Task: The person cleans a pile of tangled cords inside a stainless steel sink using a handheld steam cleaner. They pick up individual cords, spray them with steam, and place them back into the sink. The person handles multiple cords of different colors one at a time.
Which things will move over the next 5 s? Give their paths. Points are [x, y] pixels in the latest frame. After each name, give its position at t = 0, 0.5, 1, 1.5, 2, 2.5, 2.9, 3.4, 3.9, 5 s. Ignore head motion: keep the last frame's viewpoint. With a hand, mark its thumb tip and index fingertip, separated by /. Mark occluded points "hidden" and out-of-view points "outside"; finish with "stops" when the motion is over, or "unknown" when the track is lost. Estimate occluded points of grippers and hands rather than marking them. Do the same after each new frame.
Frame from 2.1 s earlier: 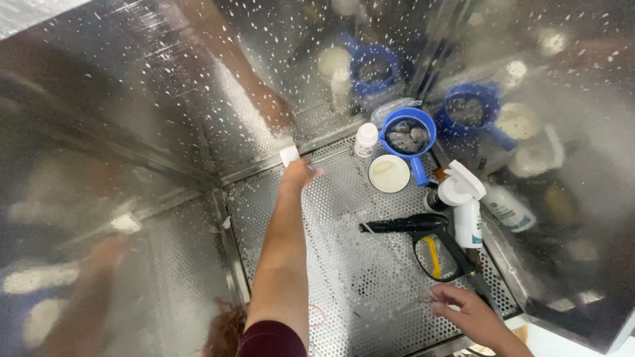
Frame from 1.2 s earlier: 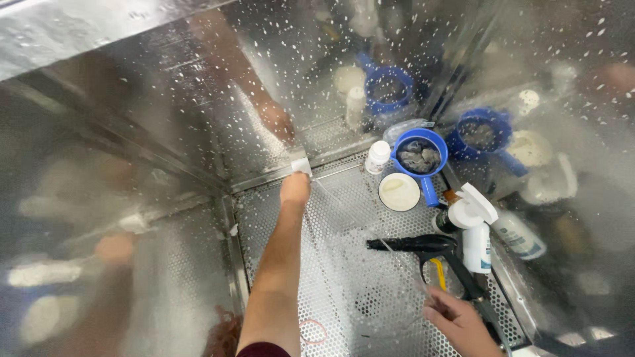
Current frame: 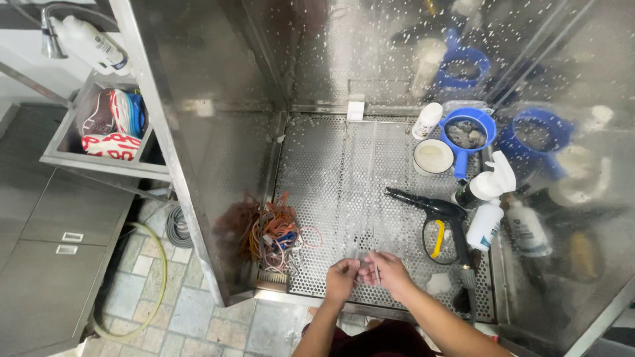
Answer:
black spray gun with yellow trigger: [442, 212] [442, 212] [442, 212] [442, 212] [439, 214] [431, 234] [444, 328] outside outside [398, 342]
grey shoelace: [367, 213] [364, 220] [352, 219] [353, 228] [350, 223] [355, 224] [360, 227] [372, 229] [374, 230] [367, 226]
left hand: [358, 263]/[362, 267] [352, 280]/[356, 285] [344, 293]/[349, 291] [342, 297]/[340, 298] [331, 298]/[333, 299] [339, 300]/[342, 301] [350, 300]/[353, 300] [363, 304]/[367, 307] [363, 307]/[367, 309] [359, 310]/[362, 308]
right hand: [373, 254]/[367, 261] [369, 247]/[363, 245] [346, 264]/[343, 265] [366, 264]/[368, 262] [438, 238]/[457, 224] [425, 261]/[433, 258] [432, 349]/[426, 354] outside outside [376, 356]/outside

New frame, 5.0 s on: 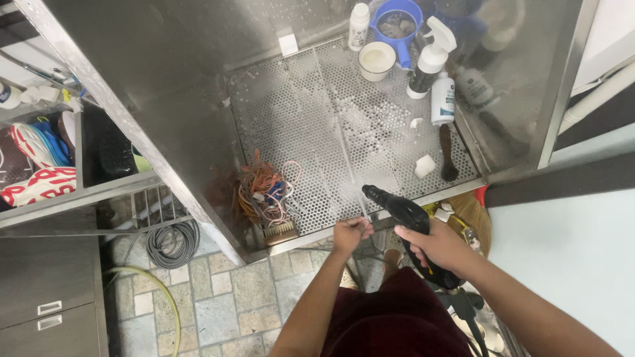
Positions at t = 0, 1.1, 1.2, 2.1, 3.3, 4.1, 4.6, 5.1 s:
black spray gun with yellow trigger: [410, 216] [394, 185] [396, 183] [392, 179] [429, 209] [437, 205] [419, 187] [406, 170]
grey shoelace: [344, 147] [339, 148] [343, 156] [359, 147] [343, 148] [337, 136] stops
left hand: [365, 221]/[368, 220] [362, 223]/[364, 221] [363, 219]/[366, 218] [371, 177]/[374, 176] [349, 186]/[353, 185] [356, 193]/[356, 195] [357, 196]/[356, 197] [357, 199]/[357, 200]
right hand: [398, 229]/[416, 246] [384, 203]/[394, 210] [388, 207]/[392, 206] [386, 204]/[388, 198] [435, 243]/[422, 229] [428, 226]/[442, 242] [411, 206]/[425, 221] [399, 189]/[412, 201]

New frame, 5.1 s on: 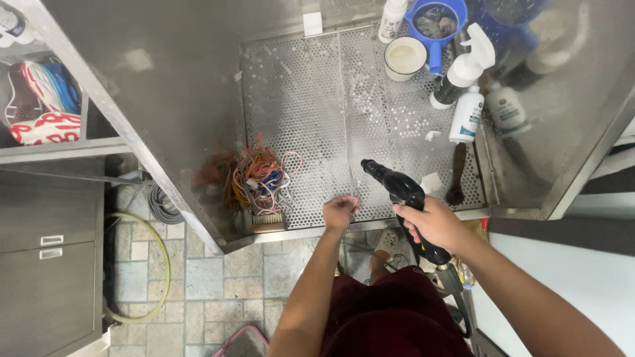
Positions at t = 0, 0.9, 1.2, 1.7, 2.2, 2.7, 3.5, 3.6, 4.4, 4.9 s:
black spray gun with yellow trigger: [405, 190] [387, 133] [366, 124] [358, 85] [365, 59] [406, 138] [399, 192] [399, 194] [384, 105] [391, 69]
grey shoelace: [346, 129] [343, 127] [340, 126] [344, 124] [342, 121] [329, 109] [337, 116] [338, 116] [336, 120] [339, 115]
left hand: [355, 200]/[355, 200] [354, 203]/[354, 204] [351, 202]/[353, 203] [352, 203]/[352, 203] [349, 200]/[350, 199] [332, 179]/[319, 168] [337, 179]/[341, 183] [340, 180]/[345, 183] [342, 185]/[347, 190] [344, 179]/[346, 186]
right hand: [394, 207]/[406, 223] [375, 149]/[383, 161] [355, 140]/[362, 152] [348, 103]/[354, 115] [355, 77]/[359, 84] [395, 157]/[400, 165] [389, 210]/[400, 222] [389, 211]/[401, 225] [374, 125]/[381, 135] [379, 89]/[379, 98]

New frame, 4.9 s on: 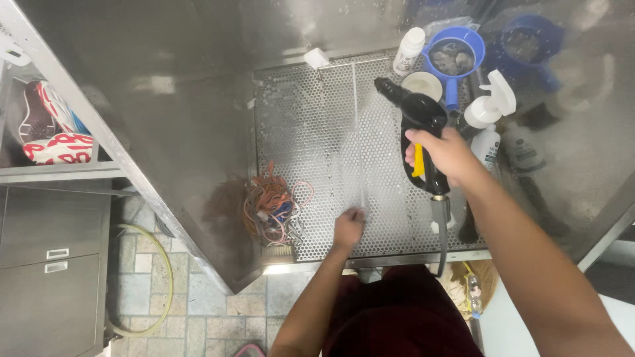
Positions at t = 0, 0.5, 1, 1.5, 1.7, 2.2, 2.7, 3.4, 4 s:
black spray gun with yellow trigger: [424, 114] [473, 189] [478, 201] [471, 201] [469, 202] [462, 196] [451, 162] [462, 170] [460, 208]
grey shoelace: [359, 144] [357, 139] [358, 141] [345, 139] [346, 134] [355, 141] [362, 137] [341, 134] [336, 146]
left hand: [363, 210]/[365, 216] [362, 155]/[357, 152] [356, 151]/[359, 154] [340, 151]/[341, 150] [340, 145]/[342, 146] [361, 181]/[364, 182] [370, 190]/[369, 191] [349, 134]/[357, 136] [352, 198]/[351, 199]
right hand: [411, 134]/[409, 142] [459, 210]/[462, 223] [467, 220]/[469, 231] [457, 220]/[463, 235] [457, 221]/[460, 230] [448, 216]/[454, 230] [436, 181]/[442, 196] [450, 190]/[449, 191] [452, 226]/[454, 233]

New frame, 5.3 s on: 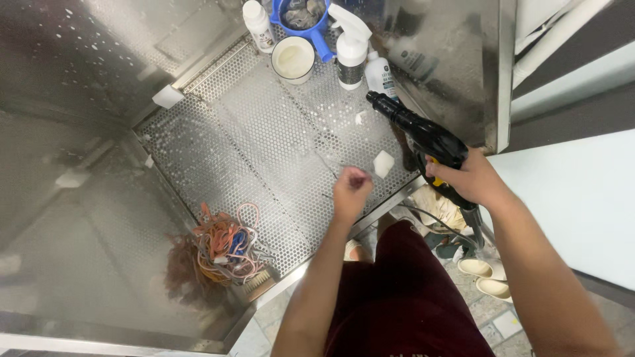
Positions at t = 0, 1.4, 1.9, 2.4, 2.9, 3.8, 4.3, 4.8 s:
black spray gun with yellow trigger: [439, 144] [423, 152] [383, 122] [377, 107] stops
grey shoelace: [342, 177] [346, 161] [351, 157] stops
grey shoelace: hidden hidden [209, 275] [254, 262] [265, 251] [284, 127] [278, 101] [287, 112]
left hand: [369, 180]/[363, 177] [348, 173]/[343, 162] [226, 280]/[210, 277] [271, 261]/[268, 266] [268, 253]/[265, 254] [226, 190]/[233, 192] [177, 64]/[176, 62] [192, 83]/[185, 76]
right hand: [429, 170]/[429, 163] [425, 172]/[428, 159] [384, 138]/[398, 119] [333, 174]/[332, 160] [274, 254]/[245, 248] [357, 69]/[356, 68] [381, 154]/[382, 149] [388, 168]/[389, 162]

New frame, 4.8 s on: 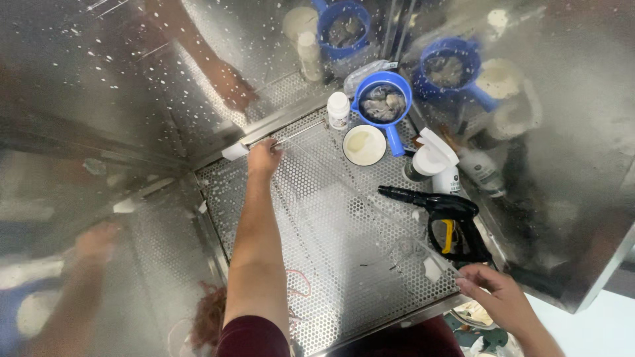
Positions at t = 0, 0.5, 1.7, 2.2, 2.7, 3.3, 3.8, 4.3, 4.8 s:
black spray gun with yellow trigger: [449, 208] [449, 208] [449, 208] [449, 208] [449, 208] [449, 208] [449, 208] [450, 216] outside
grey shoelace: [362, 198] [357, 203] [337, 240] [340, 258] [338, 268] [331, 270] [331, 254] [336, 249] [337, 256]
left hand: [279, 150]/[275, 143] [272, 152]/[271, 147] [345, 289]/[351, 294] [352, 309]/[358, 314] [351, 336]/[357, 337] [351, 343]/[357, 339] [358, 347]/[363, 346] [360, 343]/[364, 344] [373, 336]/[378, 338]
right hand: [461, 285]/[462, 278] [455, 285]/[449, 269] [366, 288]/[363, 287] [354, 293]/[342, 293] [350, 298]/[345, 292] [350, 328]/[357, 331] [376, 300]/[380, 281] [459, 250]/[476, 236] outside

